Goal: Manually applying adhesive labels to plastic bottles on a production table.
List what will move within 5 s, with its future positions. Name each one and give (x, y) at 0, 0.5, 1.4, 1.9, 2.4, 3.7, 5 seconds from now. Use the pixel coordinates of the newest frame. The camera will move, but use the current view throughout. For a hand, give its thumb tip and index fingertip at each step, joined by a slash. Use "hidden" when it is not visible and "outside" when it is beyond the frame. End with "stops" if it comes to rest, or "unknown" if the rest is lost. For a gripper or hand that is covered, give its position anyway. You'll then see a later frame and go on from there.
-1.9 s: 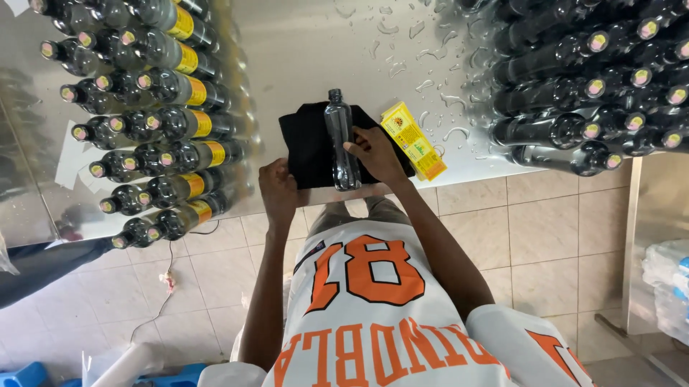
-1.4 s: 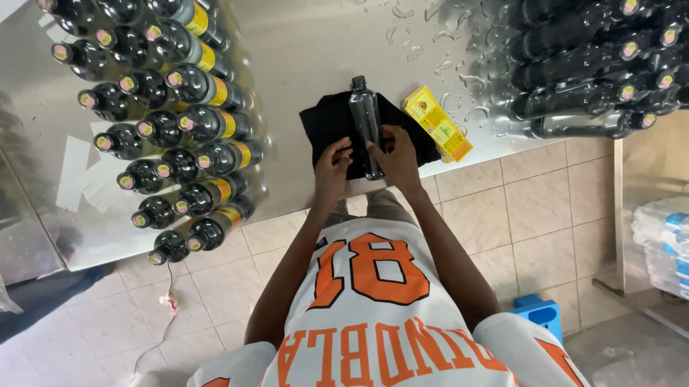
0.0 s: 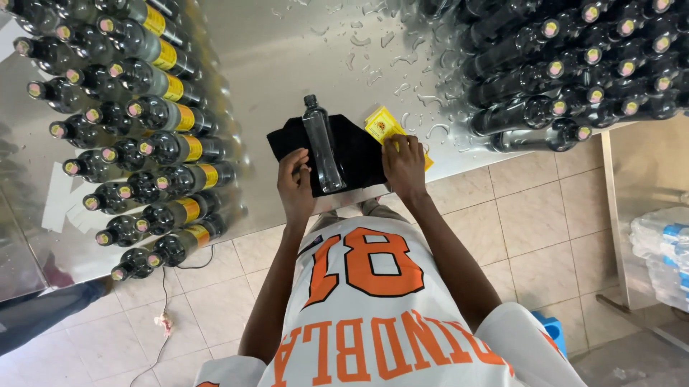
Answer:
yellow adhesive label: (394, 137) (393, 150) (372, 135) (375, 156) (384, 142) (369, 150) (326, 145)
left hand: (303, 168)/(307, 149) (369, 138)/(367, 123) (344, 130)/(343, 119) (367, 145)/(363, 119) (356, 162)/(361, 144) (156, 227)/(150, 222) (310, 146)/(307, 150)
right hand: (383, 145)/(386, 138) (405, 143)/(405, 132) (409, 155)/(410, 152) (396, 150)/(396, 142) (361, 167)/(359, 158) (380, 159)/(376, 154) (336, 138)/(342, 137)

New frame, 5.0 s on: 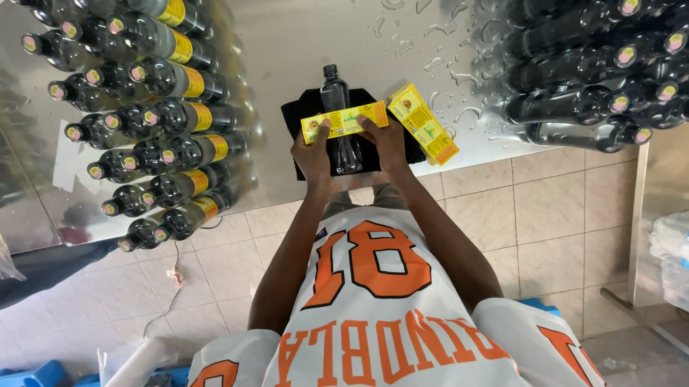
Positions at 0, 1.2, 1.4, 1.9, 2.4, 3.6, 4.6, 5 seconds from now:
clear plastic bottle with black cap: (339, 118) (339, 118) (339, 118) (339, 118) (339, 118) (360, 127) (332, 124) (341, 130)
yellow adhesive label: (344, 121) (339, 121) (339, 122) (339, 122) (335, 122) (372, 160) (343, 136) (350, 142)
left hand: (328, 123)/(324, 126) (326, 118)/(326, 127) (326, 119)/(325, 128) (325, 121)/(324, 130) (325, 118)/(322, 124) (328, 140)/(341, 122) (344, 145)/(310, 102) (351, 146)/(311, 101)
right hand: (356, 116)/(363, 113) (354, 115)/(356, 115) (353, 116)/(356, 115) (351, 117)/(356, 118) (347, 123)/(354, 119) (346, 167)/(374, 133) (342, 178)/(346, 147) (342, 184)/(361, 161)

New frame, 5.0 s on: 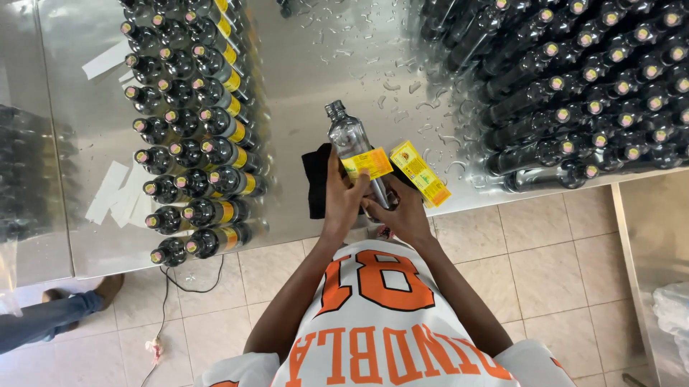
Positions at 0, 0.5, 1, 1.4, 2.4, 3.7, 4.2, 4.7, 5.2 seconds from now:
clear plastic bottle with black cap: (358, 158) (364, 158) (362, 160) (358, 162) (305, 195) (241, 210) stops
clear plastic bottle with black cap: hidden hidden hidden hidden hidden (476, 28) (393, 122) (346, 173) (349, 170)
black cloth: (321, 181) (321, 181) (321, 181) (321, 181) (321, 181) (321, 181) (352, 171) (345, 172) (362, 172)
yellow adhesive label: (366, 164) (370, 169) (369, 168) (367, 168) (311, 207) (252, 209) stops
left hand: (366, 171)/(334, 140) (378, 173)/(344, 142) (381, 172)/(355, 146) (369, 165)/(345, 137) (317, 214)/(293, 189) (309, 214)/(304, 203) (322, 195)/(308, 189) (324, 184)/(321, 184) (349, 179)/(346, 169)
right hand: (357, 202)/(372, 187) (370, 196)/(393, 167) (371, 196)/(395, 169) (371, 194)/(394, 171) (315, 212)/(315, 188) (460, 30)/(511, 7) (394, 109)/(422, 89) (336, 163)/(352, 143) (389, 185)/(396, 172)

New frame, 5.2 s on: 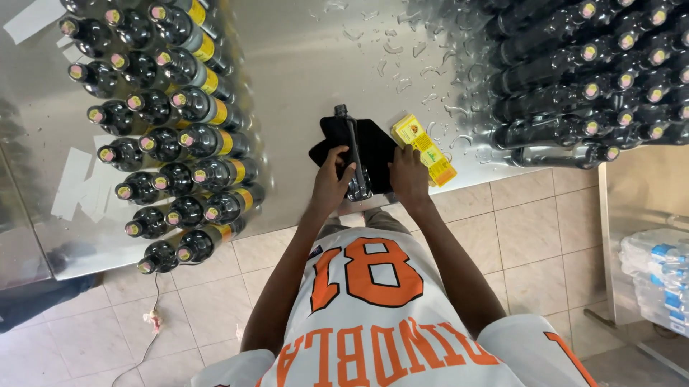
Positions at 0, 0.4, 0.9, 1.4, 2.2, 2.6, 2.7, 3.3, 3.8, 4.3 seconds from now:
black cloth: (364, 154) (363, 155) (356, 155) (348, 166) stops
yellow adhesive label: (424, 151) (424, 151) (424, 151) (424, 151) (424, 151) (421, 140) (419, 144) (427, 147) (430, 168) (444, 178)
left hand: (351, 164)/(346, 151) (336, 163)/(336, 159) (330, 161)/(335, 138) (314, 173)/(305, 158) (316, 182)/(314, 166) (332, 177)/(331, 161) (331, 177)/(331, 160) (358, 165)/(364, 152) (414, 153)/(411, 132) (436, 171)/(434, 166)
right hand: (390, 164)/(398, 149) (360, 168)/(360, 162) (351, 152)/(347, 146) (352, 168)/(366, 145) (346, 178)/(360, 148) (411, 157)/(420, 144) (414, 159)/(420, 148) (435, 157)/(433, 151) (436, 164)/(442, 151) (441, 179)/(447, 160)

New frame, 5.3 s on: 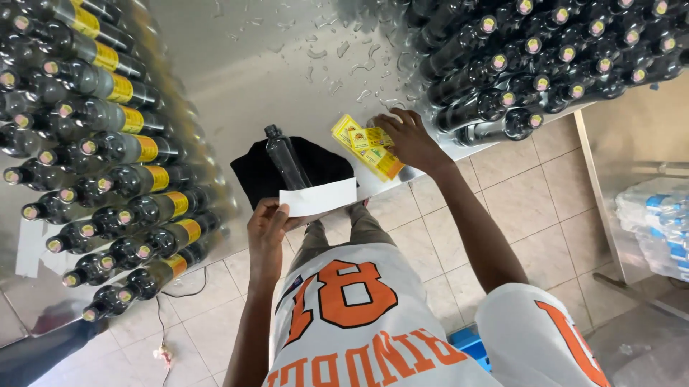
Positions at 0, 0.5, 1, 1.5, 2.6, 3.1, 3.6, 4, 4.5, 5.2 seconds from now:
yellow adhesive label: (319, 198) (289, 209) (297, 190) (319, 201) (285, 171) (325, 174) (281, 195) (262, 177) (283, 189) (281, 168)
yellow adhesive label: (368, 139) (357, 145) stops
white backing paper strip: hidden hidden hidden hidden (149, 224) (6, 275) (32, 236) stops
left hand: (283, 203)/(289, 203) (260, 212)/(268, 212) (281, 192)/(284, 188) (312, 186)/(309, 164) (49, 263)/(68, 231) outside (241, 230)/(237, 212) (260, 193)/(255, 173) (273, 190)/(276, 190) (274, 169)/(277, 179)
right hand: (390, 146)/(375, 120) (368, 158)/(364, 132) (315, 183)/(321, 162) (329, 184)/(327, 173) (342, 153)/(336, 154) (358, 163)/(353, 152) (310, 190)/(304, 190) (275, 221)/(270, 204) (297, 182)/(308, 184) (294, 159)/(304, 159)

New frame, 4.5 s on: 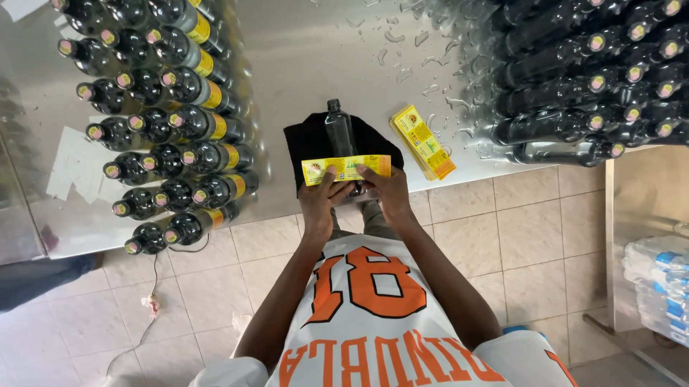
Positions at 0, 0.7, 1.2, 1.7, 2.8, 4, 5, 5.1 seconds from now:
clear plastic bottle with black cap: (342, 145) (342, 145) (342, 145) (342, 145) (342, 145) (380, 132) (378, 143) (379, 140)
yellow adhesive label: (346, 169) (345, 149) (346, 148) (346, 150) (347, 146) (393, 161) (399, 151) (397, 151)
left hand: (334, 168)/(333, 169) (337, 147)/(335, 158) (336, 147)/(335, 161) (335, 149)/(335, 164) (340, 146)/(335, 157) (365, 142)/(373, 131) (364, 141)/(378, 114) (383, 151)/(375, 112)
right hand: (358, 165)/(365, 169) (355, 142)/(362, 144) (357, 143)/(361, 144) (355, 145)/(360, 145) (357, 144)/(362, 141) (361, 170)/(391, 139) (385, 196)/(378, 168) (383, 194)/(382, 168)

